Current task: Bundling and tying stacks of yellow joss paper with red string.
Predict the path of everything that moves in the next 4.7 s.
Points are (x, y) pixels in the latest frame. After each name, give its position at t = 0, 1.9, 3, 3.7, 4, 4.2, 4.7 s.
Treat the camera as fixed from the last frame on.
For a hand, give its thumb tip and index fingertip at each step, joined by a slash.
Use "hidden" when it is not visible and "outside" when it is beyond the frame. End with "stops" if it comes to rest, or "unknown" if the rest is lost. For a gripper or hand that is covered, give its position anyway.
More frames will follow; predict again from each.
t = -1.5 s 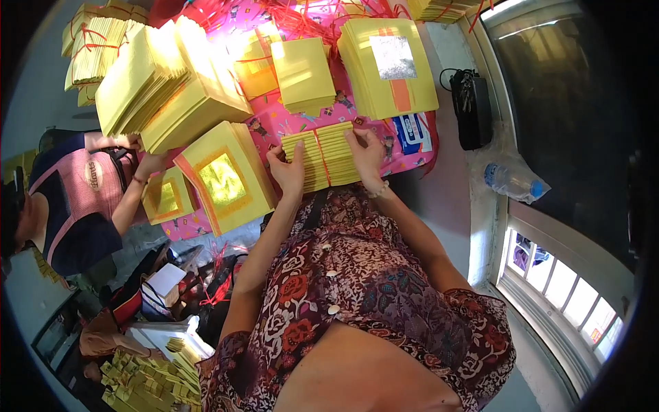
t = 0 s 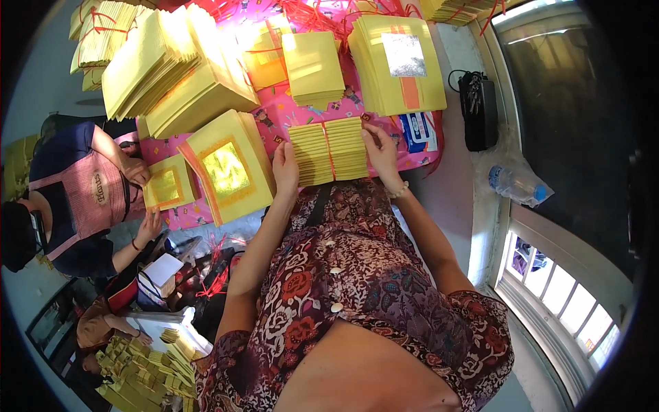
left hand: (289, 143)/(291, 142) (316, 154)/(304, 142) (310, 146)/(295, 130) (300, 125)/(290, 118) (298, 127)/(293, 119) (299, 127)/(292, 121) (299, 136)/(295, 132)
right hand: (364, 133)/(364, 127) (363, 149)/(363, 142) (362, 134)/(362, 128) (356, 122)/(358, 112) (357, 121)/(359, 111) (355, 121)/(358, 114) (356, 129)/(360, 129)

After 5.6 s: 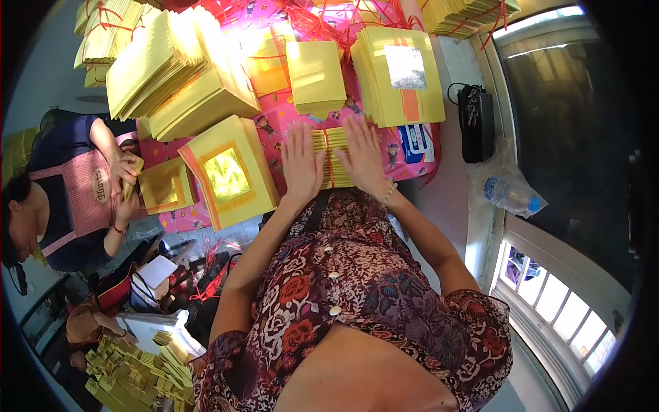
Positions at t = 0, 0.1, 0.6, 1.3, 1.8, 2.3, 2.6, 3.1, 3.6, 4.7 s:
yellow joss paper bundle tied with red string: (328, 159) (329, 159) (327, 159) (330, 161) (327, 164) (335, 163) (313, 147) (286, 145) (307, 122) outside
left hand: (317, 150)/(297, 127) (325, 154)/(312, 127) (320, 158)/(309, 132) (280, 139)/(305, 140) (287, 155)/(296, 154) (306, 169)/(287, 150) (307, 172)/(249, 130) (278, 164)/(237, 128) (272, 124)/(265, 107) (282, 173)/(276, 157)
right hand: (340, 149)/(353, 119) (334, 155)/(343, 123) (337, 162)/(347, 130) (361, 141)/(353, 138) (366, 151)/(362, 146) (369, 162)/(360, 153) (375, 138)/(356, 126) (360, 123)/(349, 98) (387, 125)/(353, 120) outside

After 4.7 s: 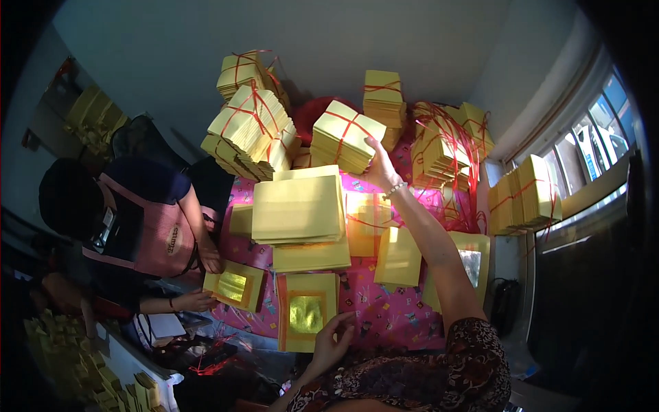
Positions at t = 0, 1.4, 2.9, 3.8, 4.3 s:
yellow joss paper bundle tied with red string: (347, 135) (314, 136) stops
small stack of folded yellow joss paper: (398, 255) (398, 255) (397, 247) (400, 245) (408, 280)
left hand: (353, 328)/(351, 315) (354, 337)/(352, 323) (369, 263)/(370, 255) (391, 255)/(383, 250) (404, 286)/(395, 256)
right hand: (369, 139)/(355, 145) (359, 150)/(359, 154) (391, 278)/(397, 251) (388, 282)/(399, 254) (417, 280)/(418, 245)

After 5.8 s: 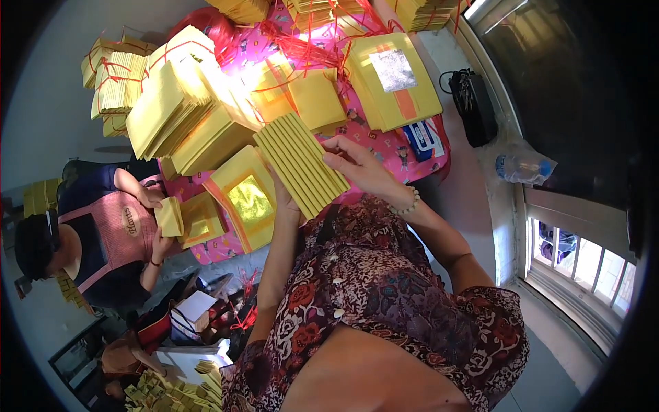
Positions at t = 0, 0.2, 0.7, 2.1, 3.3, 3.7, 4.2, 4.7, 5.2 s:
small stack of folded yellow joss paper: (301, 165) (304, 164) (307, 164) (323, 159) (339, 165) (335, 167) (330, 171) stops
left hand: (269, 162)/(293, 148) (269, 161)/(294, 147) (269, 161)/(302, 146) (308, 147)/(313, 142) (333, 165)/(328, 162) (332, 164)/(319, 162) (263, 151)/(220, 142) (147, 145)/(156, 135) (159, 134)/(144, 127)
right hand: (326, 157)/(319, 152) (328, 154)/(322, 148) (324, 160)/(323, 149) (339, 166)/(342, 142) (346, 167)/(356, 148) (347, 172)/(353, 156) (293, 97)/(296, 82) (177, 73)/(200, 84) (180, 79)/(192, 85)

